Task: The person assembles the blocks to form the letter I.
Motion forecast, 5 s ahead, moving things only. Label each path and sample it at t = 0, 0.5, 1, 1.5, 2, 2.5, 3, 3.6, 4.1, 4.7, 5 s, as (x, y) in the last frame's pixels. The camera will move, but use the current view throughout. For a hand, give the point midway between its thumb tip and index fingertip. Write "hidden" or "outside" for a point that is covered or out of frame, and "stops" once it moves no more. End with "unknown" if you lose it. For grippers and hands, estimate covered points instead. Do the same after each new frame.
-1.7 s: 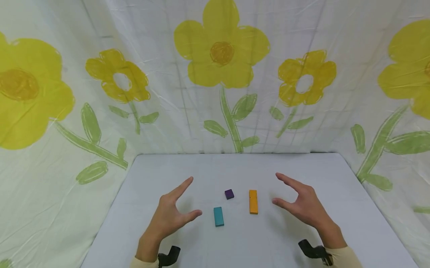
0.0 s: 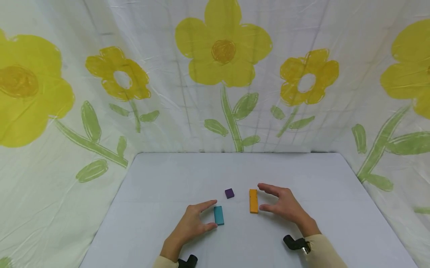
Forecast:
teal rectangular block: (219, 216) (219, 216) (219, 216) (219, 215) (219, 215) (218, 214) (217, 215) (219, 220) (224, 228) (228, 233) (229, 237)
long orange block: (253, 201) (253, 201) (253, 201) (253, 200) (253, 201) (253, 199) (251, 200) (242, 208) (237, 210) (234, 212) (233, 213)
right hand: (256, 197) (253, 198) (252, 198) (252, 199) (252, 199) (253, 198) (251, 199) (241, 206) (235, 209) (233, 211) (232, 211)

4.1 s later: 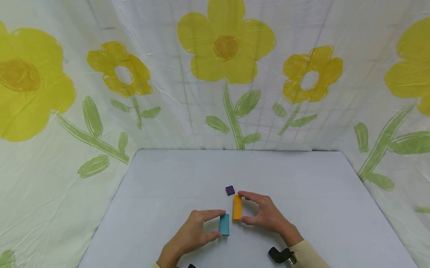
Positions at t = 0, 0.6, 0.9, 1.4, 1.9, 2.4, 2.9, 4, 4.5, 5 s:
teal rectangular block: (224, 225) (228, 230) (229, 234) (231, 237) (231, 238) (232, 237) (232, 238) (232, 237) stops
left hand: (221, 224) (225, 230) (227, 233) (229, 236) (230, 237) (231, 238) (228, 237) (227, 245) stops

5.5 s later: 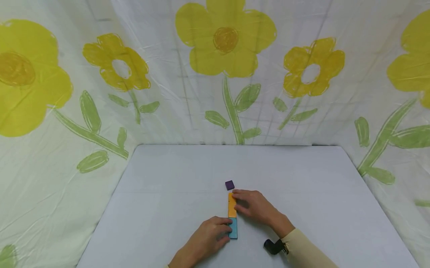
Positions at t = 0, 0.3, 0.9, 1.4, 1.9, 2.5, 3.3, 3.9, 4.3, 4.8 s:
left hand: (229, 236) (229, 236) (229, 236) (229, 231) (229, 219) stops
right hand: (230, 202) (230, 202) (230, 202) (230, 201) (235, 192) (236, 183) (231, 182) stops

